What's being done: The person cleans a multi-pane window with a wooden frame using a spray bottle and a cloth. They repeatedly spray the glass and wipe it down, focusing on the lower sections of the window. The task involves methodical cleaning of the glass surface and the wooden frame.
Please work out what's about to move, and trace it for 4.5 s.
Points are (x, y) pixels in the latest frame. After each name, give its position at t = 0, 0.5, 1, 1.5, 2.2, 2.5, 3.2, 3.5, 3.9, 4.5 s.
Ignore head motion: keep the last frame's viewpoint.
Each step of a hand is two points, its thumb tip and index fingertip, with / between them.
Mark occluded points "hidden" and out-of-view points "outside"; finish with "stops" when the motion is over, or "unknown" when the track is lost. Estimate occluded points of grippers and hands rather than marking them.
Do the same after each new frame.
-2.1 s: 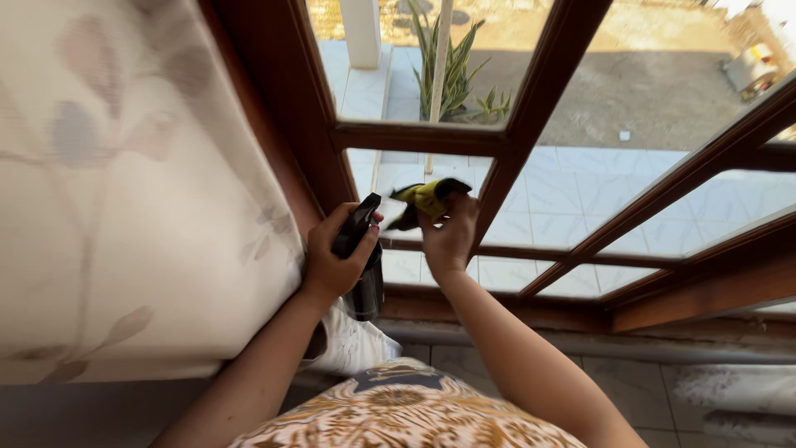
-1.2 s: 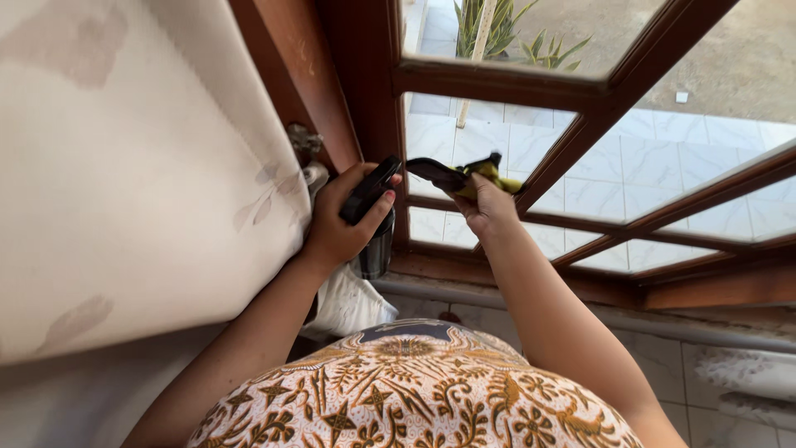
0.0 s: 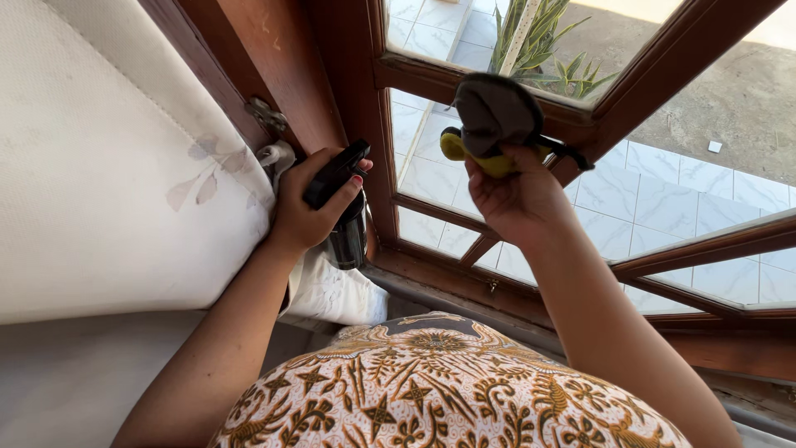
black spray bottle: (342, 207) (359, 214) (369, 216) (372, 218) (369, 216) stops
yellow and dark gray cloth: (500, 127) (490, 152) (471, 151) (458, 160) (517, 162) (508, 165) (498, 169) (511, 149) (503, 158) (452, 135)
left hand: (357, 181)/(361, 162) (375, 190)/(379, 171) (386, 192)/(393, 174) (392, 196)/(395, 182) (388, 194)/(391, 176) (385, 197)/(391, 179) (382, 196)/(388, 178) (382, 199)/(387, 182) stops
right hand: (508, 152)/(493, 149) (506, 161)/(495, 160) (488, 151)/(474, 158) (482, 160)/(475, 169) (535, 163)/(523, 163) (534, 167)/(528, 174) (493, 186)/(509, 168) (516, 179)/(523, 154) (501, 190)/(502, 167) (463, 167)/(451, 139)

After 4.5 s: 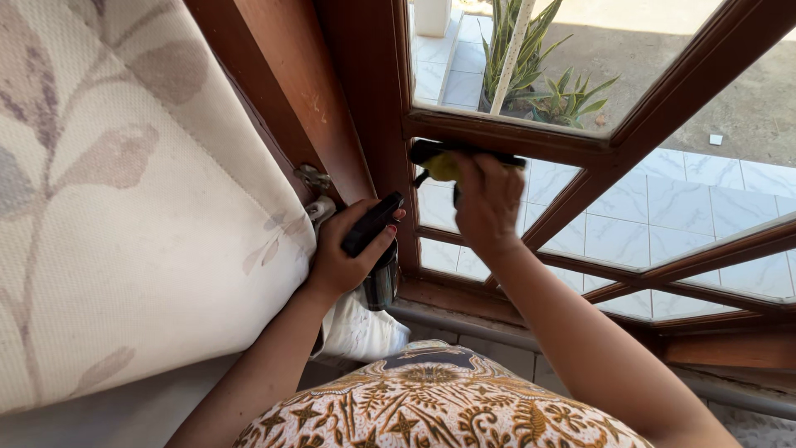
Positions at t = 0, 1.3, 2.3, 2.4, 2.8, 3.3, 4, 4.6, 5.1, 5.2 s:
yellow and dark gray cloth: (455, 161) (434, 226) (427, 192) (433, 217) (432, 180) (447, 192) (472, 224) (481, 206) (481, 205) (493, 176)
right hand: (468, 190)/(455, 165) (444, 235)/(425, 217) (440, 203)/(427, 192) (442, 226)/(425, 214) (443, 196)/(429, 183) (455, 206)/(444, 192) (478, 229)/(479, 225) (489, 218)/(495, 209) (486, 216)/(496, 207) (495, 199)/(509, 184)

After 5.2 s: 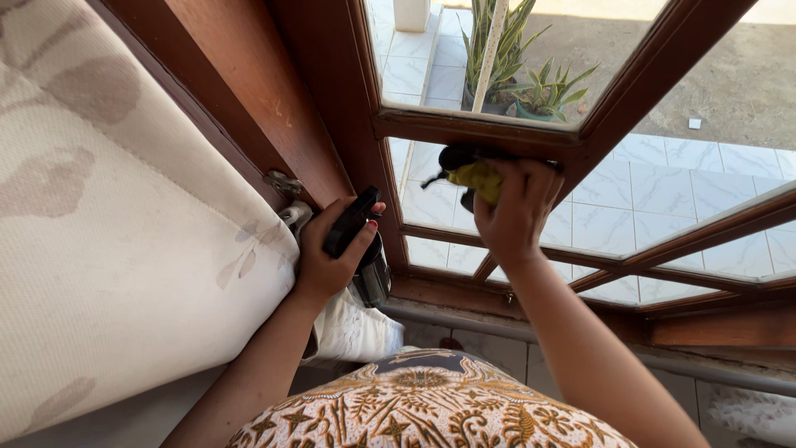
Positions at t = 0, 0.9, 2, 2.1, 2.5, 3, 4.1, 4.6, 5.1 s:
yellow and dark gray cloth: (480, 172) (458, 221) (419, 197) (412, 175) (413, 204) (413, 196) (426, 215) (426, 218) (423, 206)
right hand: (483, 195)/(496, 179) (466, 235)/(466, 219) (426, 207)/(417, 197) (421, 197)/(416, 181) (419, 214)/(409, 200) (429, 214)/(417, 198) (418, 210)/(405, 212) (418, 208)/(404, 213) (411, 196)/(399, 203)

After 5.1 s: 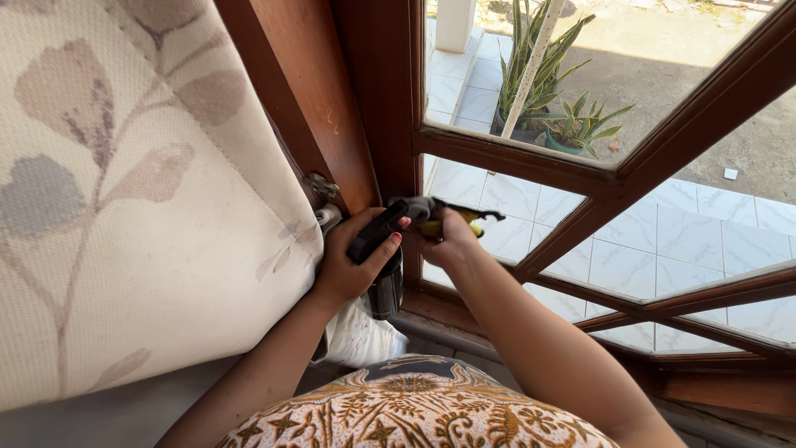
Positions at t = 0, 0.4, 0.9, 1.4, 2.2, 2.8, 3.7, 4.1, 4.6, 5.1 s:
yellow and dark gray cloth: (445, 217) (446, 218) (450, 216) (447, 224) (450, 228) (450, 230) (445, 243) (466, 231) (498, 247) (495, 245)
right hand: (435, 206)/(422, 211) (435, 211)/(422, 215) (439, 210)/(439, 219) (434, 217)/(446, 227) (438, 217)/(452, 230) (441, 218)/(455, 231) (445, 232)/(446, 241) (475, 226)/(479, 232) (498, 242)/(508, 249) (491, 249)/(508, 253)

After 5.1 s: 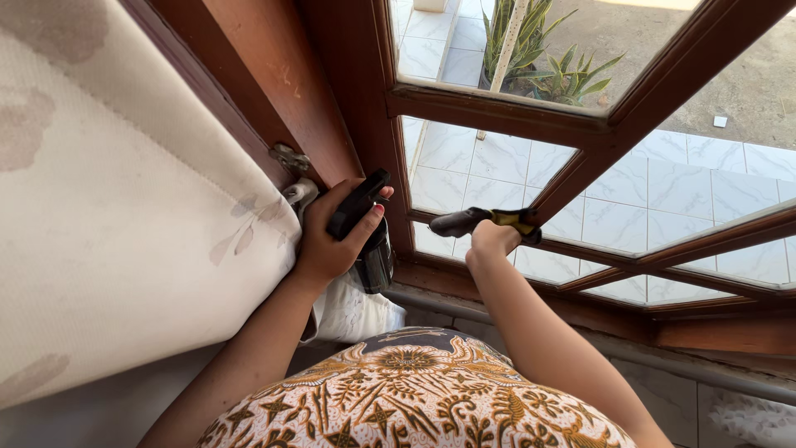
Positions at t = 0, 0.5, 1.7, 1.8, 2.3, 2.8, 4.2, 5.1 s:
yellow and dark gray cloth: (488, 220) (498, 203) (458, 220) (454, 209) (437, 203) (428, 204) (422, 213) (435, 218)
right hand: (484, 225)/(501, 228) (499, 206)/(531, 198) (467, 220)/(466, 215) (467, 215)/(466, 209) (446, 208)/(444, 203) (432, 209)/(431, 204) (427, 205)/(423, 211) (446, 211)/(442, 214)

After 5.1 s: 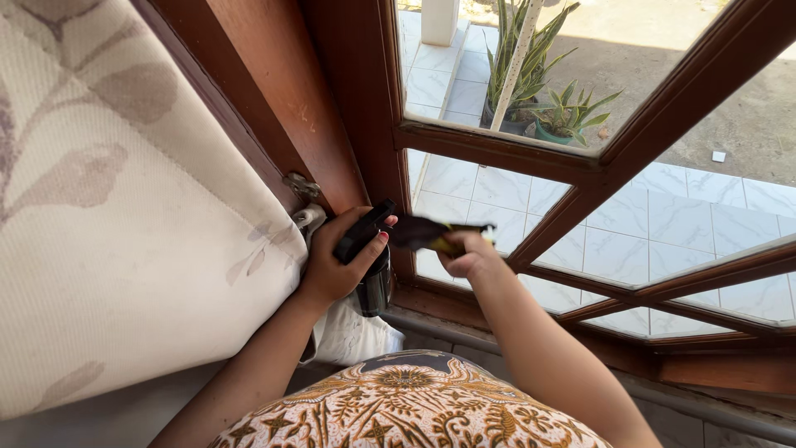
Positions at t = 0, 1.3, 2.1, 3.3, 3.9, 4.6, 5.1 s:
black spray bottle: (368, 258) (366, 256) (366, 255) (366, 259) (363, 259) (357, 260) (354, 264)
yellow and dark gray cloth: (438, 236) (469, 231) (465, 237) (454, 214) (422, 185) (396, 181) (405, 197)
right hand: (449, 230)/(446, 233) (490, 228)/(487, 233) (485, 231)/(480, 234) (479, 209)/(474, 211) (449, 178)/(443, 183) (421, 178)/(421, 176) (426, 187)/(421, 190)

